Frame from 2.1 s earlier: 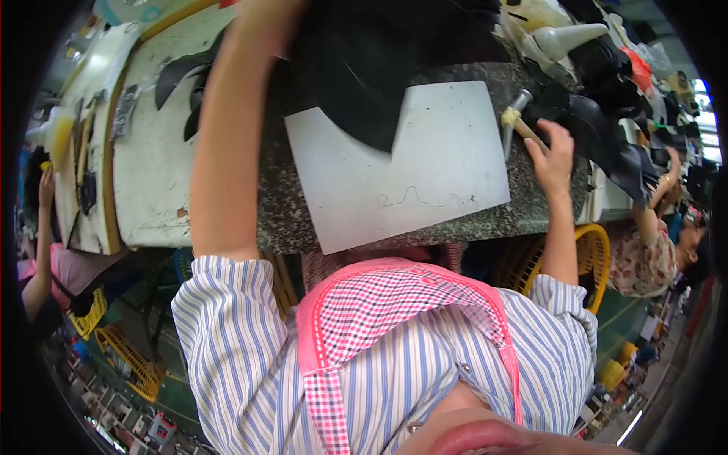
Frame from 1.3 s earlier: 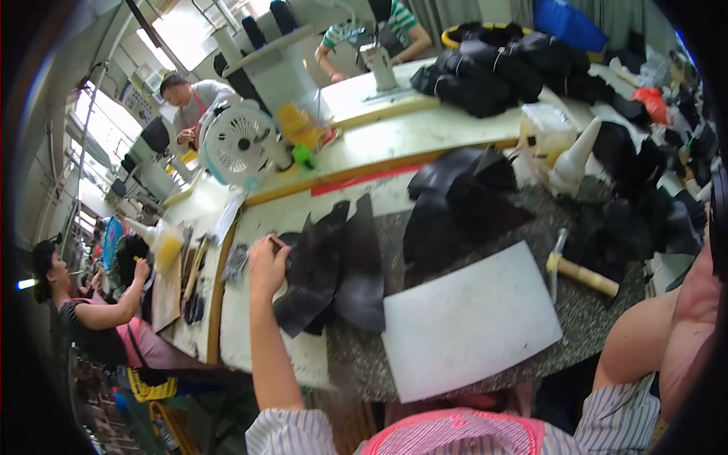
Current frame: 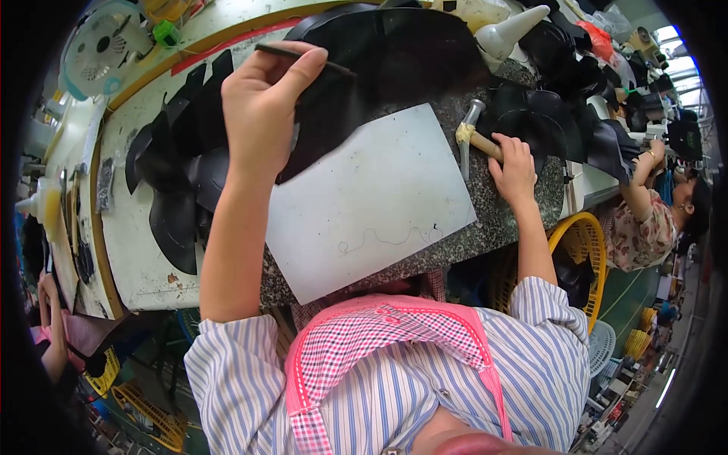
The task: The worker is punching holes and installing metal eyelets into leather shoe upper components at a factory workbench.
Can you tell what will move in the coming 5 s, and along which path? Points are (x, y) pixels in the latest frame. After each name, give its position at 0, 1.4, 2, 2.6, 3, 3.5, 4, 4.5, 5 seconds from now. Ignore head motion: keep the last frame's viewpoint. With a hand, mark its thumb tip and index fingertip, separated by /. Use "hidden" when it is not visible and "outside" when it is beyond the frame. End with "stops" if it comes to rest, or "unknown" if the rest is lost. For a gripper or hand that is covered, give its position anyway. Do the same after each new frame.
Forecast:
hammer with taped head and wooden handle: (473, 139) (429, 179) (489, 85) (475, 133) (571, 119) (554, 158) (417, 199) (392, 209) (449, 170)
thin dark metal hole punch: (305, 59) (345, 143) (351, 144) (299, 63) (311, 42) (308, 163) (319, 167) (293, 186) (333, 192)
black leather shoe upper: (358, 85) (358, 85) (358, 85) (386, 172) (527, 122) (522, 131) stops
black leather shoe upper: hidden (334, 78) (334, 78) (334, 78) (339, 78) (368, 202) stops
left hand: (319, 52)/(317, 52) (356, 150)/(350, 150) (362, 154)/(354, 151) (306, 58)/(307, 60) (328, 55)/(324, 54) (325, 172)/(320, 173) (334, 175)/(329, 172) (302, 186)/(303, 187) (327, 199)/(322, 196)
right hand: (492, 158)/(497, 140) (445, 201)/(443, 186) (484, 144)/(480, 115) (448, 186)/(458, 164) (547, 139)/(558, 141) (532, 176)/(540, 168) (439, 216)/(441, 201) (424, 220)/(430, 208) (425, 217)/(418, 195)

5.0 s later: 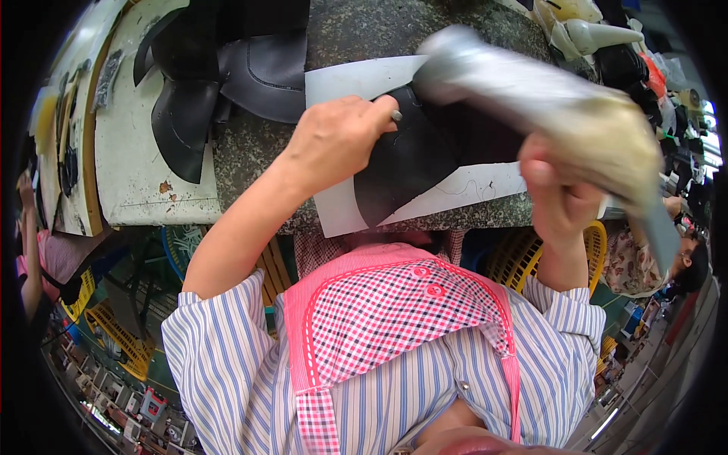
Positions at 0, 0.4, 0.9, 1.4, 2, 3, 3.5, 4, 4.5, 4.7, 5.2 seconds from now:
hammer with taped head and wooden handle: (586, 136) (641, 100) outside outside (538, 1) (633, 128) (515, 151) (481, 149) (464, 180) (463, 182) (625, 192)
thin dark metal hole punch: (395, 116) (375, 101) (432, 71) (192, 0) hidden (374, 19) (417, 25) (444, 188) (403, 108) (405, 124) (435, 144)
black leather shoe upper: (438, 142) (438, 142) (437, 138) (228, 37) (239, 38) stops
stack of black leather shoe uppers: outside outside outside outside outside (466, 15) (427, 59) stops
black leather shoe upper: hidden hidden hidden hidden hidden hidden (426, 23) (463, 120) (469, 164) (248, 36) (248, 36)
left hand: (385, 123)/(381, 118) (378, 116)/(376, 109) (444, 97)/(439, 95) (204, 7)/(202, 7) outside (389, 30)/(380, 30) (419, 52)/(417, 44) (437, 189)/(445, 179) (419, 127)/(417, 122) (417, 138)/(413, 131) (420, 148)/(425, 141)
right hand: (521, 171)/(524, 147) (555, 138)/(549, 125) outside outside outside (593, 111)/(590, 97) (501, 186)/(500, 177) (487, 188)/(491, 177) (475, 212)/(485, 203) (479, 213)/(487, 203) (551, 200)/(552, 190)

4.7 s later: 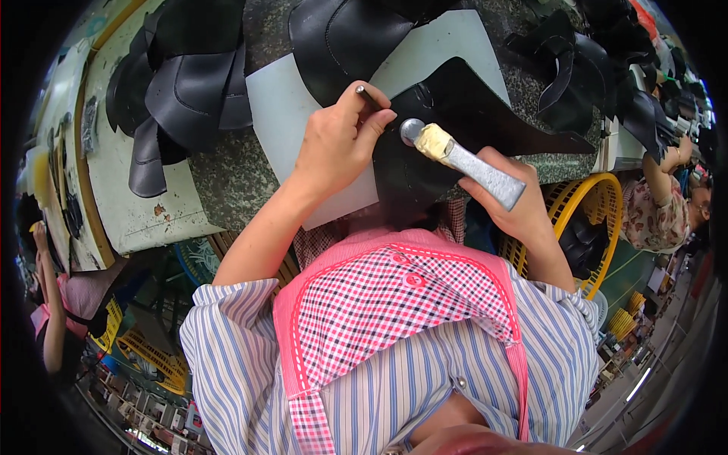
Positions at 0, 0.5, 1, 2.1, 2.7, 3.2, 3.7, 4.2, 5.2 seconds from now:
hammer with taped head and wooden handle: (448, 151) (630, 142) (465, 102) outside (573, 77) (612, 138) (481, 101) (607, 21) hidden
thin dark metal hole punch: (371, 101) (407, 116) hidden outside (356, 86) (363, 90) (377, 90) (378, 61) (306, 12)
black leather shoe upper: hidden hidden hidden (385, 7) (428, 119) (199, 59) stops
left hand: (386, 113)/(381, 107) (391, 123)/(395, 114) (394, 120)/(391, 111) outside (376, 97)/(371, 89) (380, 101)/(372, 96) (381, 105)/(377, 99) (406, 89)/(398, 83) (346, 19)/(343, 12)
right hand: (471, 182)/(478, 170) (540, 160)/(540, 148) (509, 145)/(499, 111) outside (533, 120)/(546, 114) (560, 155)/(572, 118) (507, 149)/(506, 125) (567, 53)/(572, 48) (561, 38)/(574, 29)

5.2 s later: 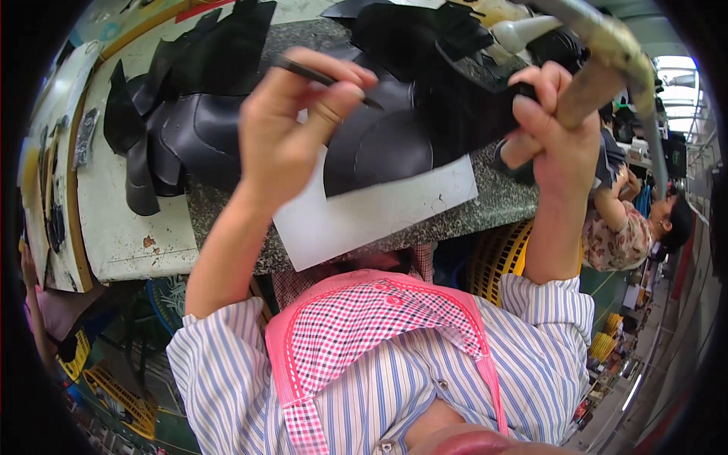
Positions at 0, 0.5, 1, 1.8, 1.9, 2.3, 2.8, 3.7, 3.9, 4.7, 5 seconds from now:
hammer with taped head and wooden handle: (603, 68) (545, 121) (477, 152) (447, 129) (531, 103) (535, 47) (535, 12) (497, 87) (525, 87) (398, 139) (623, 125)
thin dark metal hole punch: (325, 81) (358, 124) (347, 132) (349, 128) (354, 106) (311, 29) (251, 20) (387, 227) (311, 127) (334, 136) (342, 139)
black leather shoe upper: (421, 119) (410, 162) (402, 168) (402, 168) (402, 168) (351, 127) (214, 101) stops
black leather shoe upper: hidden hidden hidden hidden hidden hidden (407, 52) (391, 156) (393, 163) (382, 194) (382, 194)
left hand: (354, 91)/(352, 84) (371, 133)/(365, 128) (356, 143)/(354, 139) (357, 141)/(352, 136) (379, 130)/(373, 125) (329, 55)/(332, 47) (260, 19)/(266, 14) (386, 226)/(386, 218) (334, 137)/(330, 133) (343, 163)/(343, 157) (341, 156)/(339, 154)
right hand: (509, 102)/(520, 93) (501, 157)/(514, 156) (486, 192)/(488, 171) (469, 166)/(461, 140) (510, 147)/(507, 130) (508, 69)/(518, 74) outside (480, 135)/(496, 135) (498, 131)/(510, 131) (437, 170)/(435, 154) (503, 139)/(502, 124)

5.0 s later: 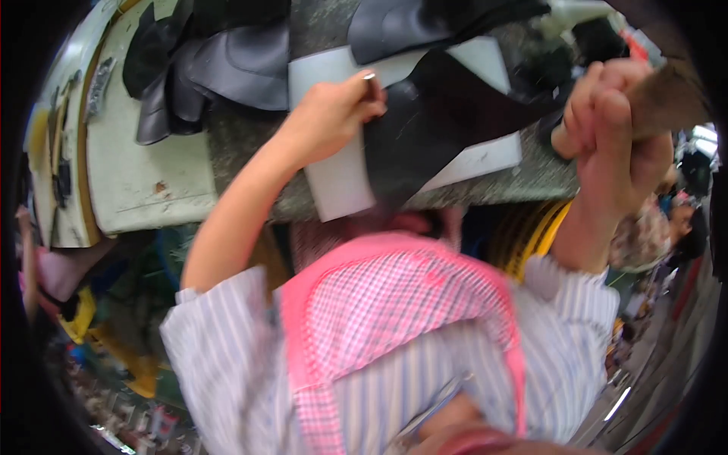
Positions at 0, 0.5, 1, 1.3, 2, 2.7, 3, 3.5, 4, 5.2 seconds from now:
hammer with taped head and wooden handle: (665, 97) outside (561, 5) (492, 64) (440, 63) outside outside outside (482, 53) outside
thin dark metal hole punch: (371, 88) (439, 90) outside (375, 75) (388, 74) (399, 72) (355, 0) outside (352, 83) (346, 62)
black leather shoe upper: (438, 119) (447, 137) (238, 28) (220, 44) (220, 44) (220, 44) (220, 44) hidden hidden hidden
black leather shoe upper: hidden (422, 11) (457, 60) (422, 123) (424, 124) (424, 124) (397, 62) (301, 47) (228, 49) (228, 49)
black leather shoe upper: hidden hidden hidden hidden hidden hidden (457, 2) (437, 16) (418, 112) (425, 110)
left hand: (369, 105)/(367, 103) (436, 113)/(433, 104) outside (389, 85)/(385, 81) (373, 102)/(374, 94) (407, 96)/(403, 88) (376, 28)/(370, 26) outside (366, 90)/(361, 83) (379, 87)/(370, 77)
right hand: (555, 89)/(552, 76) outside (525, 65)/(545, 56) (496, 117)/(496, 86) (464, 109)/(468, 88) outside outside (526, 8)/(542, 2) (497, 84)/(505, 72) (492, 15)/(505, 7)

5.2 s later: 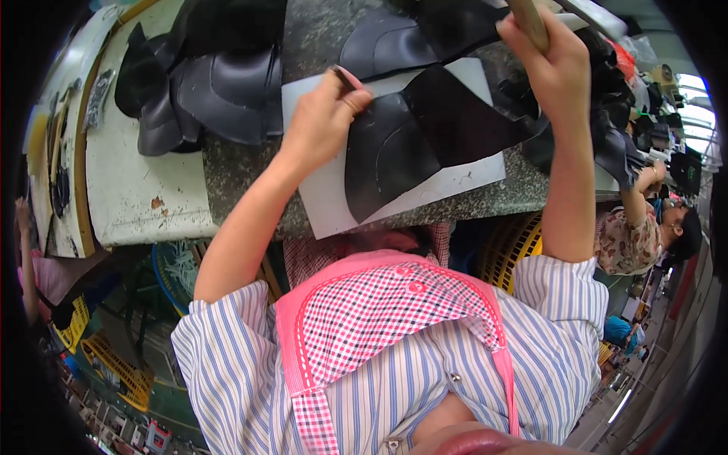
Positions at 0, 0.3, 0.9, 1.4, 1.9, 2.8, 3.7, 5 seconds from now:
hammer with taped head and wooden handle: (528, 18) outside (540, 35) (518, 85) (468, 64) outside (559, 47) (615, 69)
thin dark metal hole punch: (347, 81) (433, 110) (367, 62) (347, 112) (351, 112) (282, 8) (329, 27) (371, 67)
black leather shoe upper: (423, 131) (436, 162) (231, 67) (231, 67) (231, 67) hidden hidden hidden
black leather shoe upper: hidden (420, 41) (430, 137) (419, 140) (416, 147) (355, 71) (228, 59) (228, 59)
black leather shoe upper: hidden hidden hidden hidden hidden (466, 32) (438, 94) (430, 113)
left hand: (379, 107)/(371, 97) (430, 125)/(424, 114) (389, 69)/(377, 64) (362, 120)/(354, 119) (360, 119)/(357, 117) (308, 42)/(301, 42) (359, 26)/(353, 17) (380, 77)/(376, 78)
right hand: (492, 37)/(505, 28) (469, 15)/(488, 11) (508, 88)/(526, 81) (499, 119)/(502, 99) (483, 116)/(491, 96) (481, 23)/(503, 22) (526, 97)/(551, 85) (571, 102)/(563, 92)

